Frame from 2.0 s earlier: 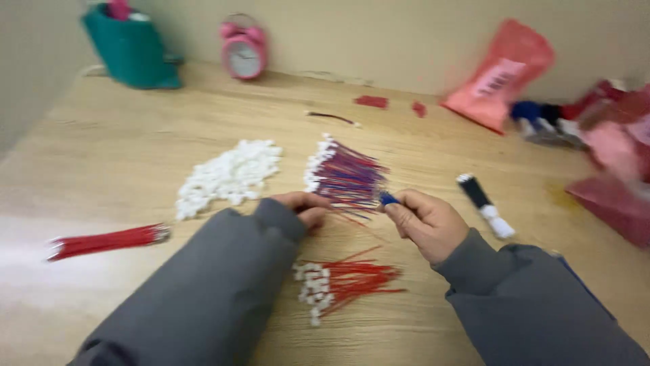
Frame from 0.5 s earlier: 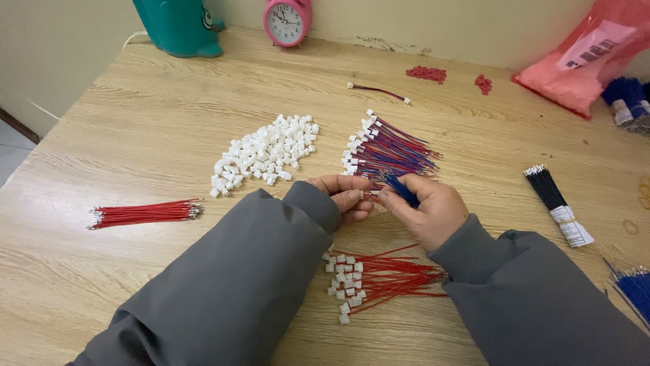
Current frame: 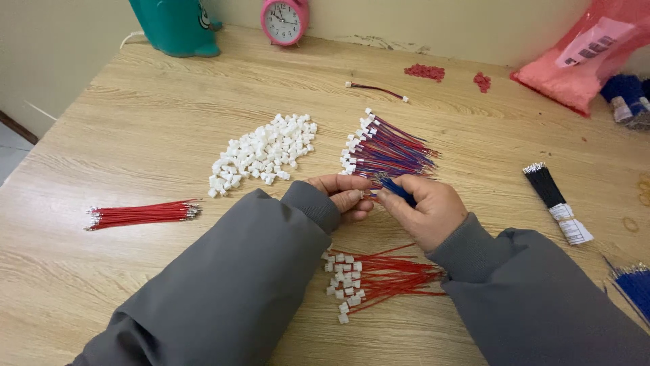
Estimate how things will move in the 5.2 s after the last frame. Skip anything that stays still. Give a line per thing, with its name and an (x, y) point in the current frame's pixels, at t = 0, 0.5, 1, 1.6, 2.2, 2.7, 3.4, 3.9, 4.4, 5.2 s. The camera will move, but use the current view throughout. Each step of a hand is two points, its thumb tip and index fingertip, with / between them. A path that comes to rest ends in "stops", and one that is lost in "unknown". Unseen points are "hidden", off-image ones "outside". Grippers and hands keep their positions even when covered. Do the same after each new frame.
bunch of blue wires: (398, 190) (398, 192) (393, 194) (481, 140) (380, 209) (382, 170) (389, 178) (388, 181) (394, 186) (398, 185)
red wire with white connector: hidden hidden hidden hidden hidden (360, 211) (379, 204) (369, 200) stops
left hand: (358, 194)/(364, 185) (363, 196)/(366, 186) (363, 194)/(366, 185) (348, 181)/(353, 176) (336, 243)/(336, 228) (333, 209)/(334, 197) (360, 189)/(358, 174) (359, 189)/(358, 185) (354, 186)/(355, 181) (352, 187)/(358, 181)
right hand: (385, 194)/(385, 197) (379, 194)/(381, 198) (386, 198)/(387, 200) (464, 139)/(453, 144) (378, 214)/(378, 215) (381, 181)/(382, 181) (395, 186)/(392, 184) (374, 189)/(376, 191) (371, 191)/(372, 190) (375, 190)/(378, 188)

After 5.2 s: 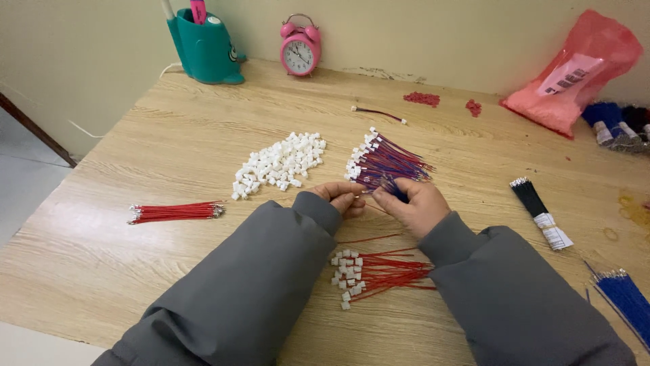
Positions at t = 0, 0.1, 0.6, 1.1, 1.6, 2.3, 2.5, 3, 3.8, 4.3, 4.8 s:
bunch of blue wires: (394, 190) (398, 188) (391, 192) (390, 189) (386, 196) (382, 197) (411, 174) (390, 191) (387, 195) (387, 197) (382, 199)
red wire with white connector: (368, 239) (368, 239) (368, 239) (368, 239) (368, 239) (368, 239) (368, 239) (368, 239) (367, 205) stops
left hand: (355, 195)/(361, 190) (355, 195)/(359, 189) (352, 194)/(355, 183) (353, 196)/(354, 184) (354, 198)/(356, 185) (357, 200)/(355, 188) (350, 192)/(348, 182) (332, 248)/(334, 227) (351, 204)/(353, 196) (353, 207)/(357, 201) (354, 206)/(358, 200)
right hand: (374, 194)/(377, 193) (379, 194)/(382, 191) (380, 193)/(379, 193) (380, 189)/(379, 188) (380, 196)/(378, 199) (376, 195)/(375, 199) (401, 168)/(393, 175) (379, 191)/(380, 202) (369, 205)/(370, 200) (368, 205)/(368, 200) (373, 204)/(373, 202)

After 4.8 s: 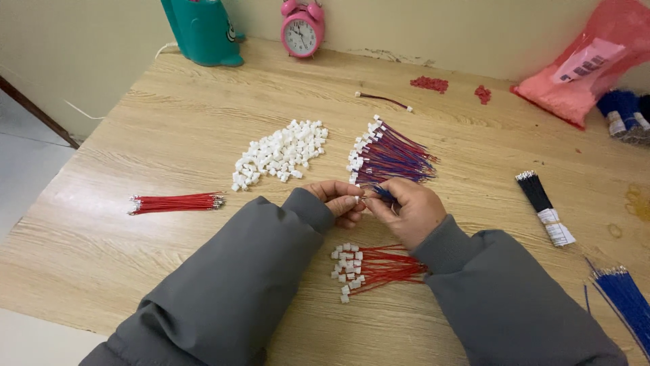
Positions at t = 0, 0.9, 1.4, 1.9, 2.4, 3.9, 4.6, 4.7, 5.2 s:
bunch of blue wires: (384, 193) (374, 199) (381, 197) (425, 165) (374, 228) (385, 199) (376, 201) (375, 201) (388, 196)
red wire with white connector: (367, 202) (371, 230) (365, 204) (382, 203) (380, 202) hidden hidden hidden hidden
left hand: (355, 199)/(360, 193) (354, 198)/(358, 193) (356, 196)/(361, 190) (352, 193)/(344, 164) (360, 206)/(369, 198) (359, 199)/(359, 192) (360, 202)/(359, 201) stops
right hand: (375, 198)/(375, 196) (367, 203)/(369, 198) (370, 201)/(372, 200) (410, 164)/(403, 168) (367, 239)/(374, 236) (386, 200)/(383, 203) (373, 205)/(374, 209) (374, 208)/(375, 213) (373, 199)/(374, 196)

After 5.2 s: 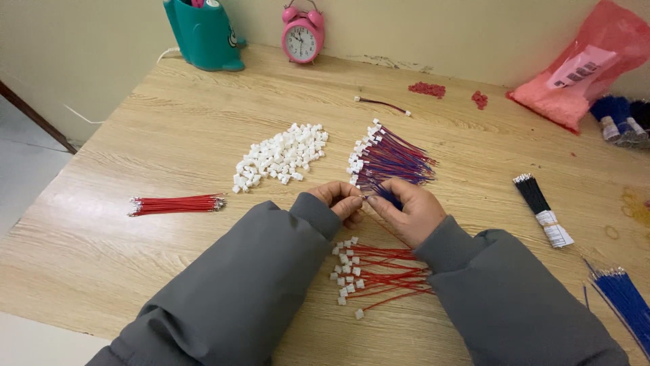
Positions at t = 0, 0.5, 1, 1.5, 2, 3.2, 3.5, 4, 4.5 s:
red wire with white connector: (378, 220) (382, 222) (367, 203) (367, 201) (375, 205) hidden hidden hidden hidden
left hand: (360, 200)/(360, 200) (358, 195)/(359, 197) (352, 193)/(359, 188) (351, 194)/(355, 185) (353, 191)/(353, 183) (359, 208)/(362, 202) stops
right hand: (374, 199)/(374, 197) (368, 197)/(371, 192) (378, 200)/(377, 200) (376, 201)/(380, 201) (382, 179)/(380, 189) (377, 205)/(379, 208) (378, 205)/(380, 209) (373, 205)/(377, 209) (372, 204)/(377, 204)

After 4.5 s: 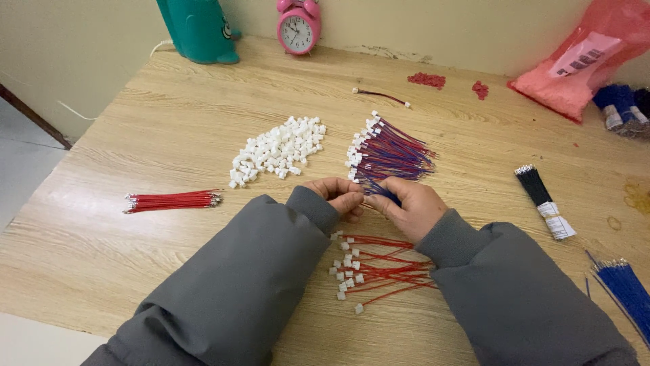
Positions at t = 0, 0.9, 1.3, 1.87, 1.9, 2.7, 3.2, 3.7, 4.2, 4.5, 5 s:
bunch of blue wires: (383, 192) (388, 188) (382, 192) (390, 173) (389, 174) (378, 182) (385, 187) (396, 183) (391, 184) (391, 182) (384, 186)
red wire with white connector: (370, 206) (368, 195) (365, 196) (380, 200) (379, 200) (371, 203) (370, 203) (371, 191) (367, 192) stops
left hand: (359, 196)/(358, 194) (353, 191)/(354, 183) (355, 193)/(357, 184) (351, 187)/(351, 181) (352, 188)/(352, 182) (360, 191)/(361, 187) (358, 191)/(359, 187) (353, 189)/(360, 179) (350, 188)/(354, 174) (354, 188)/(353, 178) (354, 191)/(355, 180)
right hand: (371, 197)/(375, 197) (378, 194)/(377, 194) (372, 197)/(375, 198) (386, 179)/(388, 185) (383, 180)/(387, 186) (374, 188)/(375, 196) (367, 190)/(370, 188) (377, 186)/(381, 186) (378, 190)/(378, 187) (378, 184)/(380, 179) (375, 191)/(380, 189)

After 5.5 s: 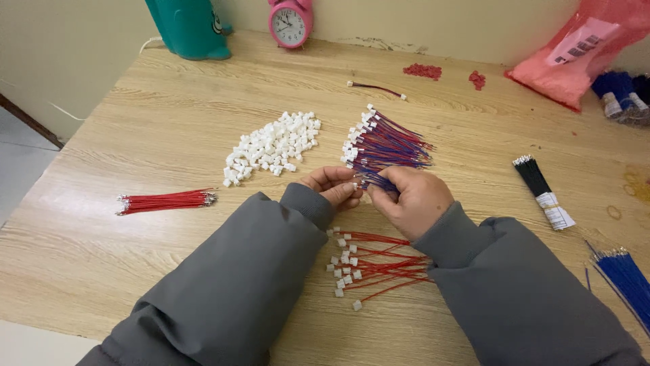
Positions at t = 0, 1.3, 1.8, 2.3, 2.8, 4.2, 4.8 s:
bunch of blue wires: (380, 182) (382, 164) (367, 180) (367, 183) (374, 176) (389, 178) (387, 180)
red wire with white connector: (370, 235) (368, 235) (349, 207) (364, 191) (368, 189) (365, 186) (363, 185)
left hand: (351, 185)/(351, 175) (330, 242)/(330, 225) (327, 215)/(335, 206) (341, 175)/(352, 165) (352, 181)/(354, 171) (345, 183)/(347, 166) (345, 182)/(347, 167)
right hand: (370, 187)/(379, 187) (383, 169)/(380, 175) (371, 183)/(367, 188) (377, 182)/(373, 190) (379, 180)/(378, 192) (377, 184)/(376, 184) (375, 189)/(377, 187)

